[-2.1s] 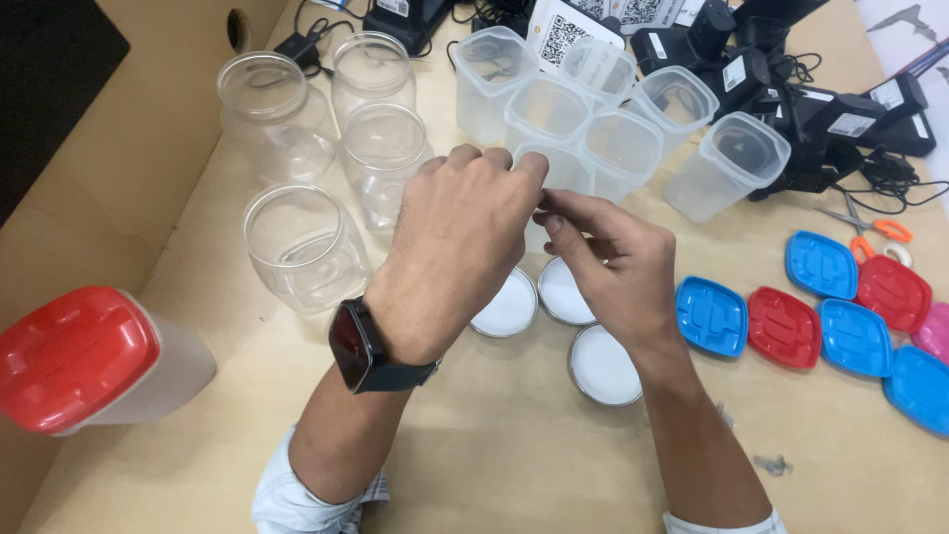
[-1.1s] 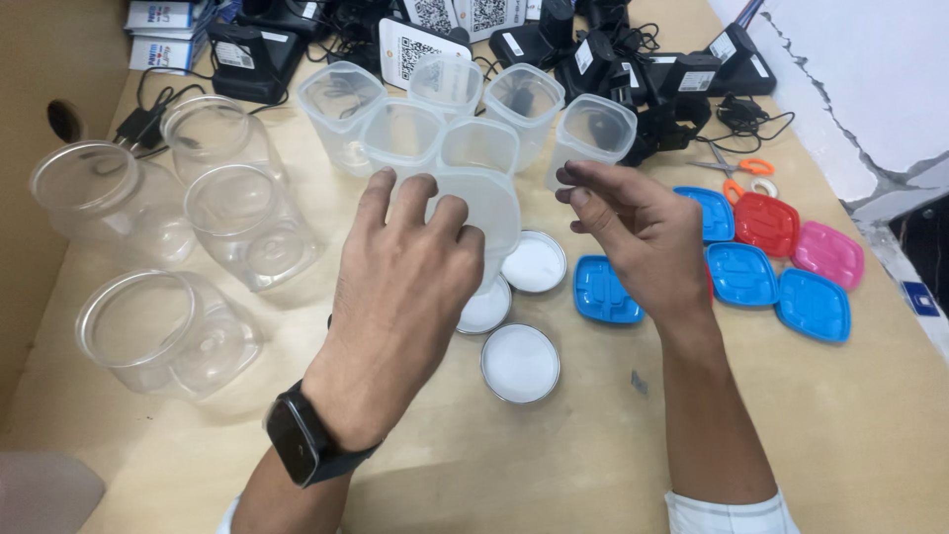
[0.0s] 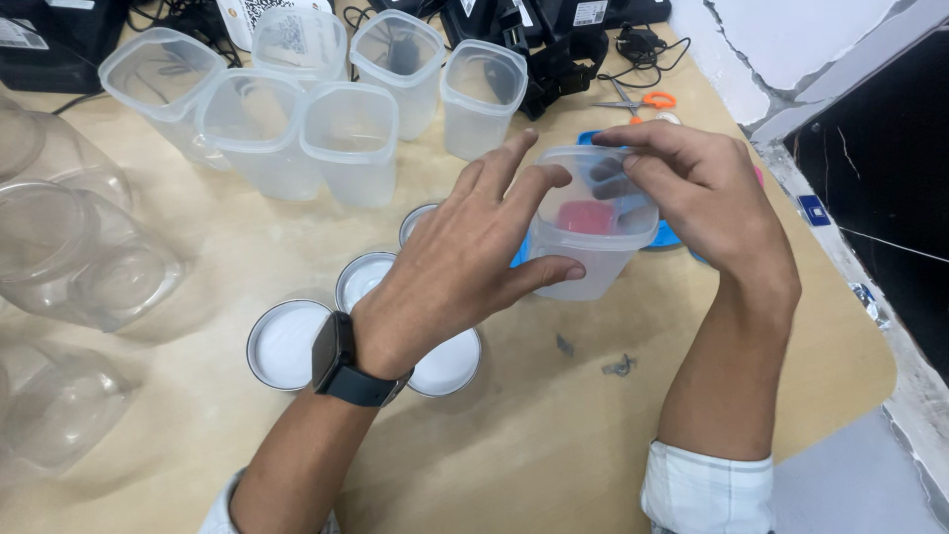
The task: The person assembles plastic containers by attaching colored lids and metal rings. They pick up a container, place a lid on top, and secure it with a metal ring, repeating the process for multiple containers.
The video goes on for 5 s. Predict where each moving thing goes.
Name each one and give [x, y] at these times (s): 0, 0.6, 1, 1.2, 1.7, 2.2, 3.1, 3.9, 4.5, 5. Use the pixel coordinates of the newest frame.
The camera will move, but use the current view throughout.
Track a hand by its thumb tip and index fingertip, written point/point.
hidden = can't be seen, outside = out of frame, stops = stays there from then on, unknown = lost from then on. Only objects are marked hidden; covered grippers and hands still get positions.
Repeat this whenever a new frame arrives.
translucent plastic container: [590, 223] [603, 217] [633, 216] [645, 212] [637, 213] [644, 224] [638, 251] [641, 260] [652, 258] [662, 232]
blue plastic lid: [663, 231] [663, 231] [663, 231] [663, 231] [663, 231] [659, 224] [693, 188] [675, 217] [681, 218] [661, 170]
left hand: [576, 277]/[561, 181] [595, 270]/[575, 200] [623, 268]/[608, 196] [634, 266]/[626, 191] [623, 265]/[633, 164] [629, 274]/[646, 167] [647, 281]/[633, 147] [653, 274]/[665, 159] [668, 268]/[674, 167] [669, 231]/[633, 148]
right hand: [634, 165]/[604, 139] [673, 135]/[653, 126] [724, 140]/[710, 136] [719, 161]/[716, 148] [679, 206]/[691, 179] [669, 213]/[684, 183] [716, 171]/[725, 138] [691, 209]/[685, 178] [694, 219]/[679, 188] [671, 251]/[695, 122]

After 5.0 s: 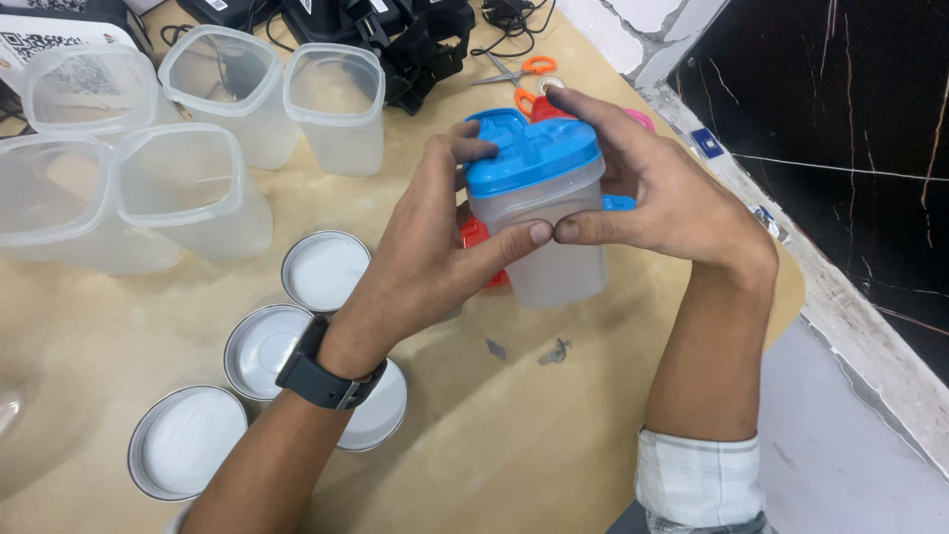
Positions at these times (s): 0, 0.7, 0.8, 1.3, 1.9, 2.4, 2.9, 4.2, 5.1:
translucent plastic container: [546, 225] [565, 207] [568, 204] [564, 199] [565, 231] [560, 222] [556, 192] [556, 211] [565, 206]
blue plastic lid: [532, 157] [536, 160] [534, 160] [515, 160] [519, 179] [517, 173] [491, 168] [510, 170] [528, 156]
left hand: [546, 229]/[492, 142] [531, 240]/[517, 133] [532, 239]/[520, 131] [537, 219]/[498, 123] [552, 230]/[511, 148] [542, 232]/[505, 141] [533, 217]/[474, 112] [548, 230]/[502, 130] [538, 227]/[526, 128]
right hand: [561, 243]/[556, 98] [553, 244]/[557, 75] [559, 250]/[559, 80] [528, 259]/[558, 88] [547, 278]/[556, 120] [540, 273]/[547, 114] [547, 282]/[548, 119] [532, 282]/[556, 135] [548, 279]/[549, 119]

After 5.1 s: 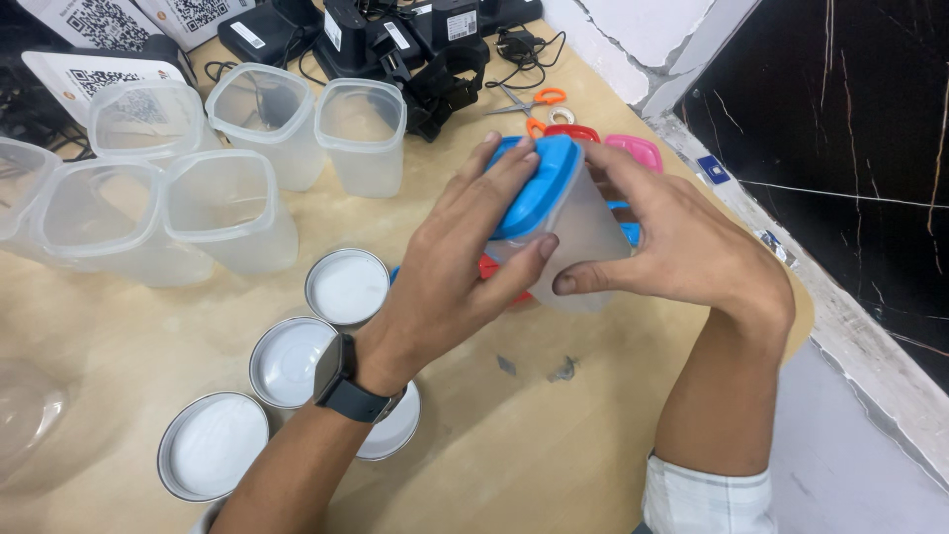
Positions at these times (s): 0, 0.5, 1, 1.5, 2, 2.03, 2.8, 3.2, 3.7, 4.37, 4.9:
translucent plastic container: [571, 230] [574, 254] [586, 269] [585, 287] [542, 311] [541, 313] [351, 414] [190, 519] outside outside outside
blue plastic lid: [534, 187] [530, 201] [546, 220] [556, 233] [506, 254] [504, 257] [301, 359] [109, 465] outside hidden outside
clear round-mouthed jar: [28, 418] [28, 418] [28, 418] [28, 418] [28, 418] [28, 418] [28, 418] [28, 418] [28, 418] [28, 418] outside
left hand: [545, 249]/[534, 160] [546, 254]/[518, 174] [557, 264]/[544, 182] [571, 274]/[559, 197] [555, 332]/[500, 231] [550, 340]/[495, 233] [378, 454]/[277, 329] outside/[87, 419] outside outside outside
right hand: [555, 297]/[556, 150] [567, 281]/[571, 170] [575, 277]/[562, 187] [589, 255]/[573, 209] [557, 251]/[530, 191] [553, 253]/[525, 191] [401, 306]/[336, 248] [265, 363]/[173, 311] outside outside outside

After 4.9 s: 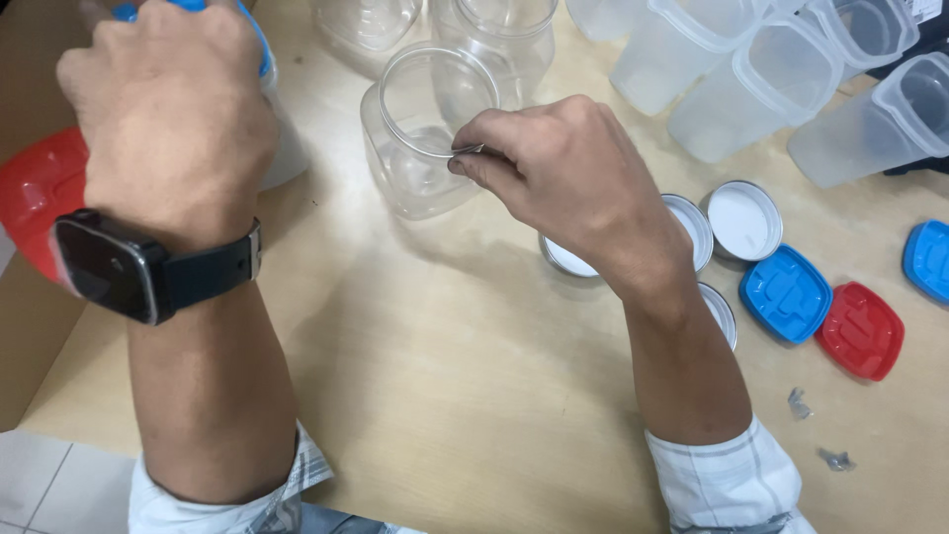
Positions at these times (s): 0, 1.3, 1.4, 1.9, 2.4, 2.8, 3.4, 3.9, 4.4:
translucent plastic container: [267, 126] [403, 154] [403, 154] hidden hidden hidden hidden hidden hidden
blue plastic lid: [222, 30] [394, 111] [394, 111] hidden hidden hidden hidden hidden hidden
clear round-mouthed jar: [430, 131] [638, 187] [654, 200] [781, 257] [939, 327] outside outside outside outside
round metal lid with white lining: [569, 255] [569, 255] [631, 225] [852, 166] outside outside outside outside outside
left hand: [222, 75]/[203, 54] [684, 250]/[755, 52] [691, 256]/[767, 60] [847, 299]/outside outside outside outside outside outside
right hand: [459, 161]/[465, 148] [641, 217]/[646, 182] [679, 206]/[689, 176] [939, 185]/outside outside outside outside outside outside

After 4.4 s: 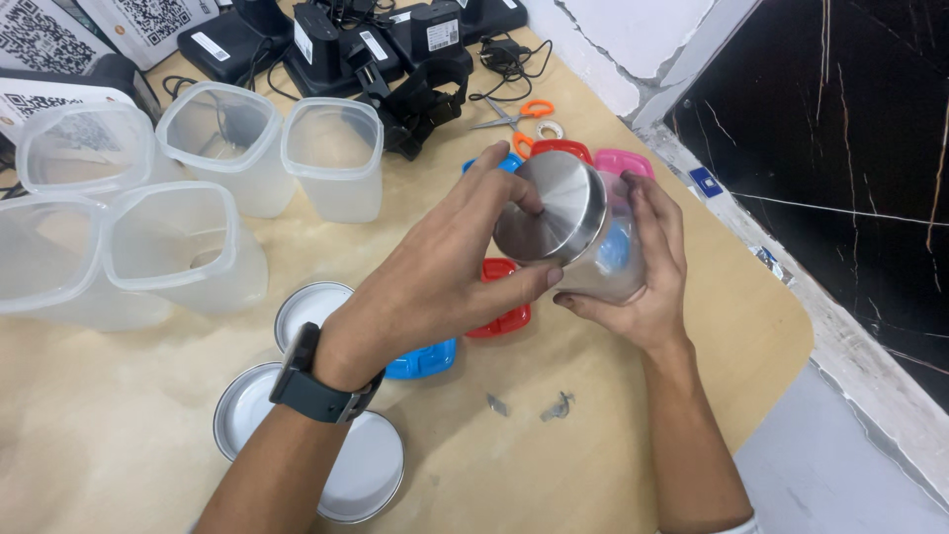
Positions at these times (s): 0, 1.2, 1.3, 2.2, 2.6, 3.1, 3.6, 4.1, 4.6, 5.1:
clear round-mouthed jar: [596, 245] [622, 249] [624, 246] [652, 258] [655, 260] [657, 262] [660, 260] [663, 258] [666, 260] [655, 260]
round metal lid with white lining: [549, 209] [528, 226] [532, 231] [563, 249] [565, 251] [562, 265] [570, 259] [568, 265] [568, 268] [558, 270]
left hand: [555, 278]/[536, 202] [556, 280]/[526, 161] [561, 284]/[530, 171] [572, 313]/[556, 197] [575, 321]/[552, 196] [572, 303]/[548, 228] [574, 324]/[568, 185] [569, 307]/[551, 222] [567, 306]/[548, 210] [561, 288]/[541, 220]
right hand: [555, 301]/[636, 186] [581, 344]/[726, 208] [595, 342]/[715, 198] [649, 336]/[745, 209] [649, 339]/[741, 209] [651, 339]/[736, 210] [653, 339]/[737, 208] [660, 341]/[738, 207] stops

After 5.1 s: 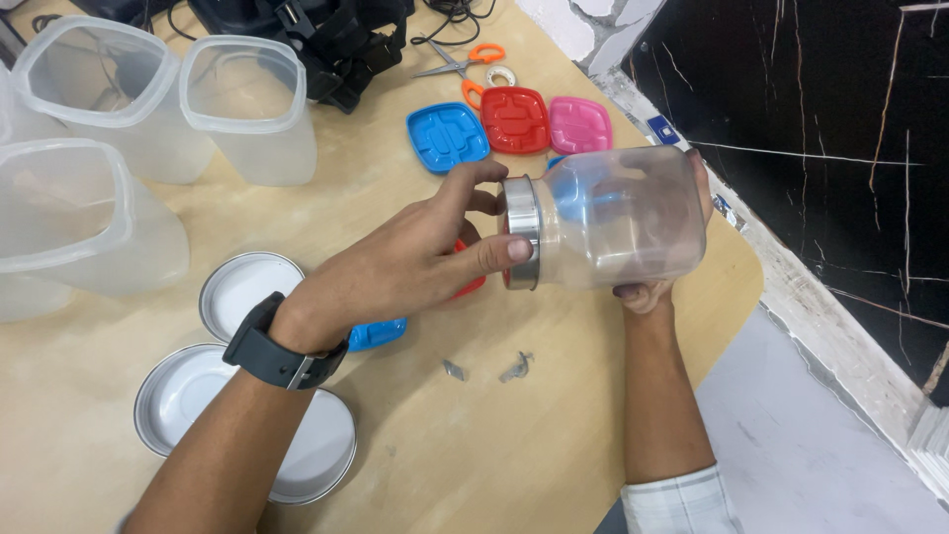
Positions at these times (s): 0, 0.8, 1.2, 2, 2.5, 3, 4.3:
clear round-mouthed jar: [618, 217] [619, 219] [615, 220] [618, 219] [615, 222] [613, 218] [586, 209]
round metal lid with white lining: [519, 231] [520, 237] [516, 239] [520, 238] [516, 240] [514, 236] [502, 210]
left hand: [523, 251]/[500, 177] [524, 225]/[504, 157] [522, 240]/[493, 159] [534, 270]/[517, 176] [530, 291]/[505, 190] [530, 279]/[513, 177] [514, 242]/[493, 137]
right hand: [624, 298]/[695, 157] [622, 300]/[692, 157] [623, 299]/[689, 158] [624, 301]/[688, 161] [621, 300]/[685, 161] [622, 297]/[682, 158] [583, 284]/[652, 156]

